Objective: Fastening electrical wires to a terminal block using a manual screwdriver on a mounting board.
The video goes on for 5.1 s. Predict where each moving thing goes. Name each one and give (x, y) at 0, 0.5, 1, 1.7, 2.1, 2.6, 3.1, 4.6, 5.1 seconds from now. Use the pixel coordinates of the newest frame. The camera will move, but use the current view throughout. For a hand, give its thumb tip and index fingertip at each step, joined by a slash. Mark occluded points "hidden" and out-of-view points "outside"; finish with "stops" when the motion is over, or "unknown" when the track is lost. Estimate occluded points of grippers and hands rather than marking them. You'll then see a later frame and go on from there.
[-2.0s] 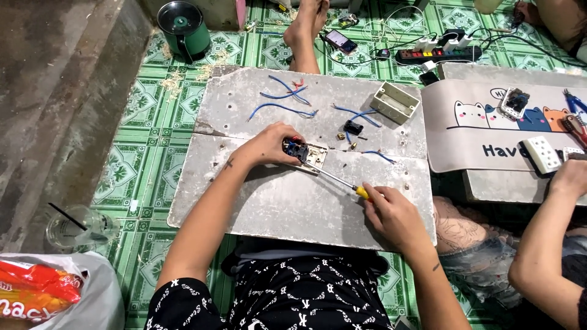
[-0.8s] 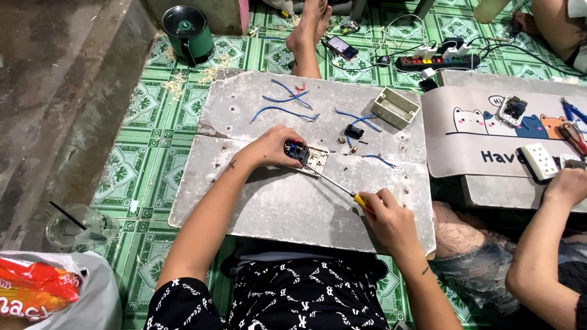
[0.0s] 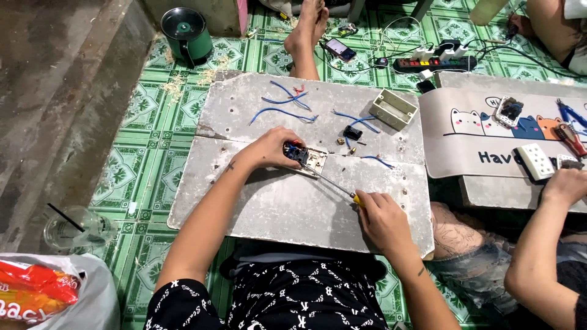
yellow and red screwdriver: (349, 193) (348, 193) (349, 189) (358, 175) (359, 165) (338, 159) stops
white socket plate assembly: (305, 159) (305, 158) (305, 157) (305, 158) (306, 157) (294, 145) (291, 140) stops
black terminal block cover: (302, 156) (302, 155) (303, 155) (303, 155) (304, 155) (291, 142) (288, 138) stops
left hand: (300, 169)/(303, 147) (301, 169)/(304, 147) (301, 170)/(304, 148) (302, 169)/(304, 145) (301, 168)/(303, 145) (291, 153)/(292, 132) (287, 148)/(290, 127) stops
right hand: (362, 207)/(358, 195) (357, 205)/(354, 195) (357, 200)/(356, 191) (364, 185)/(364, 177) (365, 178)/(366, 168) (347, 171)/(340, 158) (346, 174)/(339, 162) (347, 173)/(338, 161) (349, 174)/(342, 158)

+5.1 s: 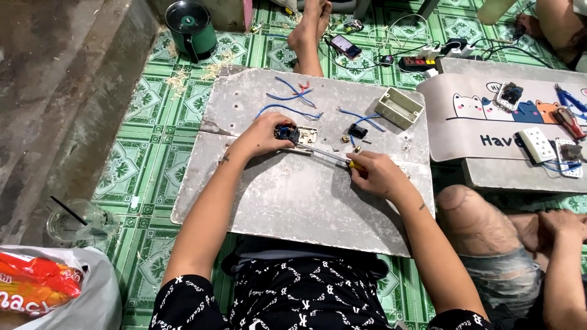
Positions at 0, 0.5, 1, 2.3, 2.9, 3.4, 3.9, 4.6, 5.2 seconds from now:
yellow and red screwdriver: (341, 159) (339, 160) (343, 159) (345, 155) (343, 155) (343, 157) (342, 158) (352, 148) (347, 152)
right hand: (353, 173)/(346, 157) (353, 172)/(345, 159) (354, 172)/(349, 159) (355, 166)/(353, 154) (354, 166)/(352, 155) (352, 167)/(348, 157) (351, 172)/(345, 158) (359, 165)/(357, 150) (347, 160)/(347, 148)

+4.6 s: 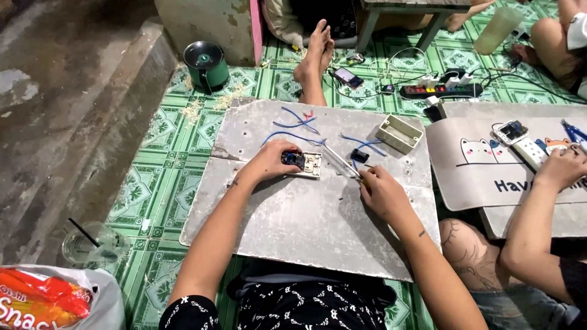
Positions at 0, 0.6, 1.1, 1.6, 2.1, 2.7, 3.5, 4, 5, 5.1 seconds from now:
yellow and red screwdriver: (354, 172) (350, 176) (351, 175) (351, 175) (351, 175) (351, 175) (351, 175) (351, 175) (338, 171) (338, 169)
white socket plate assembly: (302, 163) (303, 165) (310, 172) (311, 173) (310, 174) (309, 174) (312, 175) (308, 173) stops
black terminal block cover: (299, 159) (302, 163) (309, 171) (310, 172) (310, 172) (309, 171) (309, 172) (304, 169) hidden hidden
left hand: (299, 171)/(300, 151) (300, 175)/(302, 155) (308, 185)/(311, 163) (308, 185)/(312, 163) (309, 185)/(312, 163) (308, 183)/(312, 162) (307, 185)/(310, 163) (301, 182)/(309, 154) (322, 162)/(322, 159) (315, 157)/(318, 155)
right hand: (362, 188)/(359, 174) (349, 184)/(349, 172) (314, 185)/(314, 179) (315, 184)/(315, 181) (315, 186)/(314, 180) (313, 187)/(314, 181) (345, 169)/(347, 166) (354, 181)/(358, 179) (333, 173)/(334, 167) (336, 171)/(337, 165)

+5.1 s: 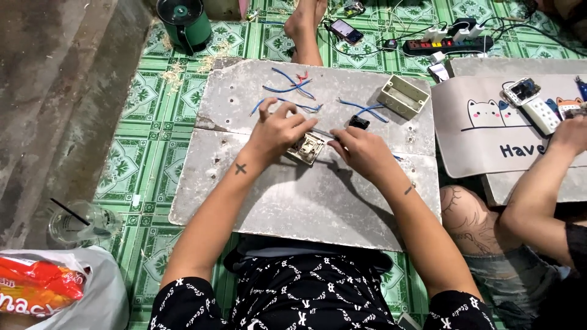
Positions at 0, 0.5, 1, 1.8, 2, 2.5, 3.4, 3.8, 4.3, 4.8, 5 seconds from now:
yellow and red screwdriver: (336, 138) (330, 122) (312, 125) (315, 134) (341, 119) (358, 87) (315, 111) (315, 114) stops
left hand: (310, 125)/(314, 123) (283, 101)/(289, 91) (303, 116)/(303, 111) (317, 135)/(316, 125) (307, 144)/(306, 105) (299, 156)/(306, 128) (303, 160)/(308, 136) stops
right hand: (334, 140)/(334, 133) (344, 139)/(337, 115) (329, 142)/(324, 123) (327, 148)/(318, 128) (346, 135)/(346, 120) (369, 68)/(395, 35) (311, 92)/(323, 71) (314, 96)/(321, 74) (308, 96)/(319, 72) (317, 97)/(307, 62) (319, 88)/(316, 67)

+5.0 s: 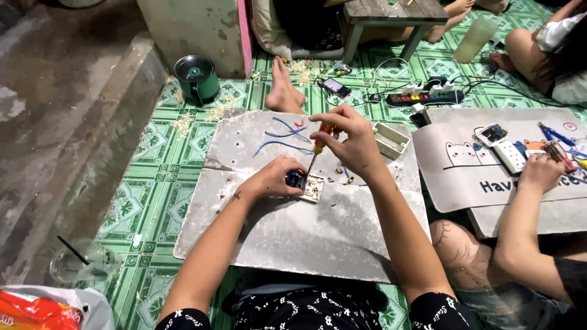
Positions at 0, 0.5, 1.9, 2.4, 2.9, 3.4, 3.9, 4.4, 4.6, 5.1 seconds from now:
right hand: (315, 132)/(313, 116) (315, 135)/(312, 113) (331, 134)/(315, 107) (330, 133)/(317, 107) (328, 131)/(319, 104) (324, 130)/(319, 106) (319, 134)/(316, 106) (321, 133)/(318, 108) (324, 134)/(318, 102) (325, 134)/(316, 102)

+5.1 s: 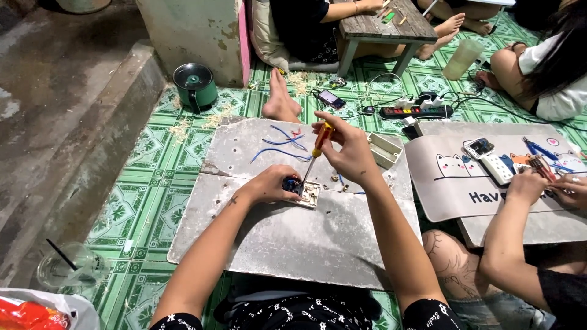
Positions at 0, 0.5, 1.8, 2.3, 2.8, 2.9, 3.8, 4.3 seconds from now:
yellow and red screwdriver: (314, 158) (314, 158) (324, 161) (318, 165) (319, 163) (319, 164) (371, 183) (365, 216)
black terminal block cover: (298, 187) (298, 188) (298, 188) (298, 189) (297, 187) (297, 186) (301, 163) (279, 150)
left hand: (298, 202)/(299, 180) (298, 202)/(299, 181) (297, 203)/(299, 181) (297, 201)/(299, 181) (297, 201)/(298, 180) (297, 200)/(298, 178) (303, 170)/(304, 156) (274, 146)/(281, 143)
right hand: (322, 142)/(315, 111) (317, 142)/(314, 113) (334, 143)/(318, 119) (325, 153)/(310, 134) (317, 150)/(313, 134) (318, 151)/(313, 135) (387, 184)/(398, 178) (379, 232)/(380, 219)

